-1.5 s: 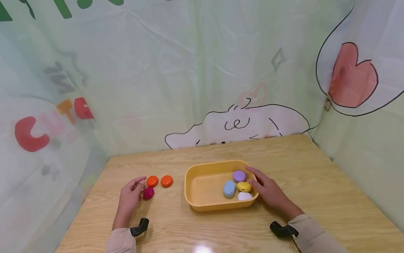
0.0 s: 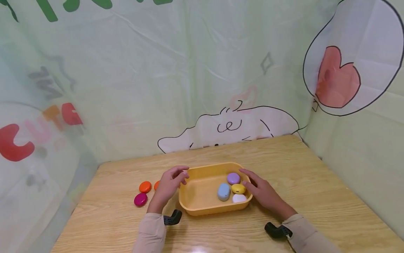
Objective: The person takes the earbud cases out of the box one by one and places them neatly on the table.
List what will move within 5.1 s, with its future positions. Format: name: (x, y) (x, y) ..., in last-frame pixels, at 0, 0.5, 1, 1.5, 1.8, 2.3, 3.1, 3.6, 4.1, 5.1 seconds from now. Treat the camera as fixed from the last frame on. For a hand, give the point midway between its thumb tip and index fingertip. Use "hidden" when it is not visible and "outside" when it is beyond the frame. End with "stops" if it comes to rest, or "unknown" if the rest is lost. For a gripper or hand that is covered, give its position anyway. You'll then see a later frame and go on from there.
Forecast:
yellow round earbud case: (239, 188) (239, 188) (239, 188) (239, 188) (239, 188) (239, 188) (241, 190) (237, 192) (233, 176) (213, 168)
left hand: (198, 170) (210, 169) (224, 169) (237, 176) (241, 179) (248, 186) (249, 191) (245, 192) (245, 174) (224, 169)

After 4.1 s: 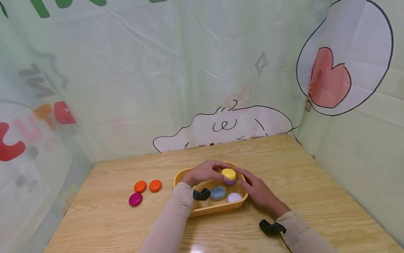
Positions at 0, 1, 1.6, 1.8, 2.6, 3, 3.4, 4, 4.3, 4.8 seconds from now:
yellow round earbud case: (229, 174) (209, 167) (193, 172) (187, 174) (168, 180) (158, 184) (153, 188) (151, 194) stops
left hand: (240, 173) (220, 168) (204, 171) (199, 174) (180, 179) (170, 183) (164, 187) (161, 192) stops

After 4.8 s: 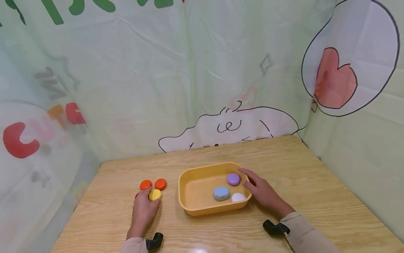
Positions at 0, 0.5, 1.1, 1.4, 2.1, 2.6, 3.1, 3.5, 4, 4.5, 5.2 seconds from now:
left hand: (165, 193) (175, 184) (196, 172) (203, 169) (231, 166) (237, 173) (244, 179) (248, 184) (248, 187) (246, 183) (239, 178)

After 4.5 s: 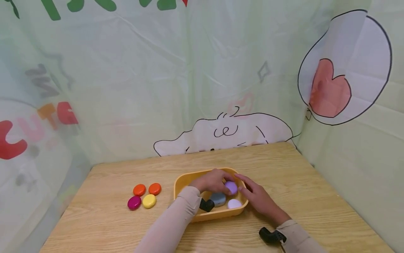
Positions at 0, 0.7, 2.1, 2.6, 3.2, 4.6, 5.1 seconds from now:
purple round earbud case: (231, 188) (224, 184) (197, 178) (188, 179) (176, 183) (136, 207) (128, 213)
left hand: (242, 189) (236, 183) (209, 176) (200, 177) (188, 181) (149, 203) (142, 208)

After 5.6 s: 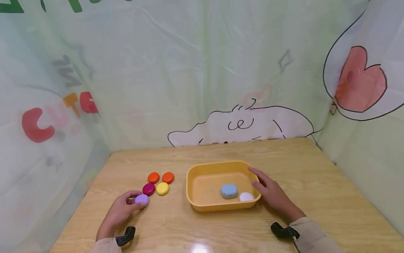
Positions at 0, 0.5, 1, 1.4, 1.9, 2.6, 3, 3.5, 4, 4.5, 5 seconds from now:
left hand: (154, 197) (155, 197) (150, 195) (151, 183) (177, 174) (203, 169) (217, 170) (229, 172) (241, 178) (251, 192) (256, 198)

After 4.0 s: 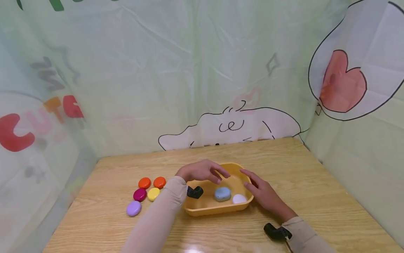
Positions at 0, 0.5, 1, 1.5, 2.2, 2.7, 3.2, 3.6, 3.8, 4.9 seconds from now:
white round earbud case: (239, 199) (239, 199) (239, 199) (239, 199) (238, 197) (235, 184) (229, 176) (225, 177) (221, 176) (184, 183)
left hand: (234, 180) (244, 193) (249, 198) (250, 200) (248, 196) (246, 182) (241, 174) (236, 173) (232, 173) (194, 179)

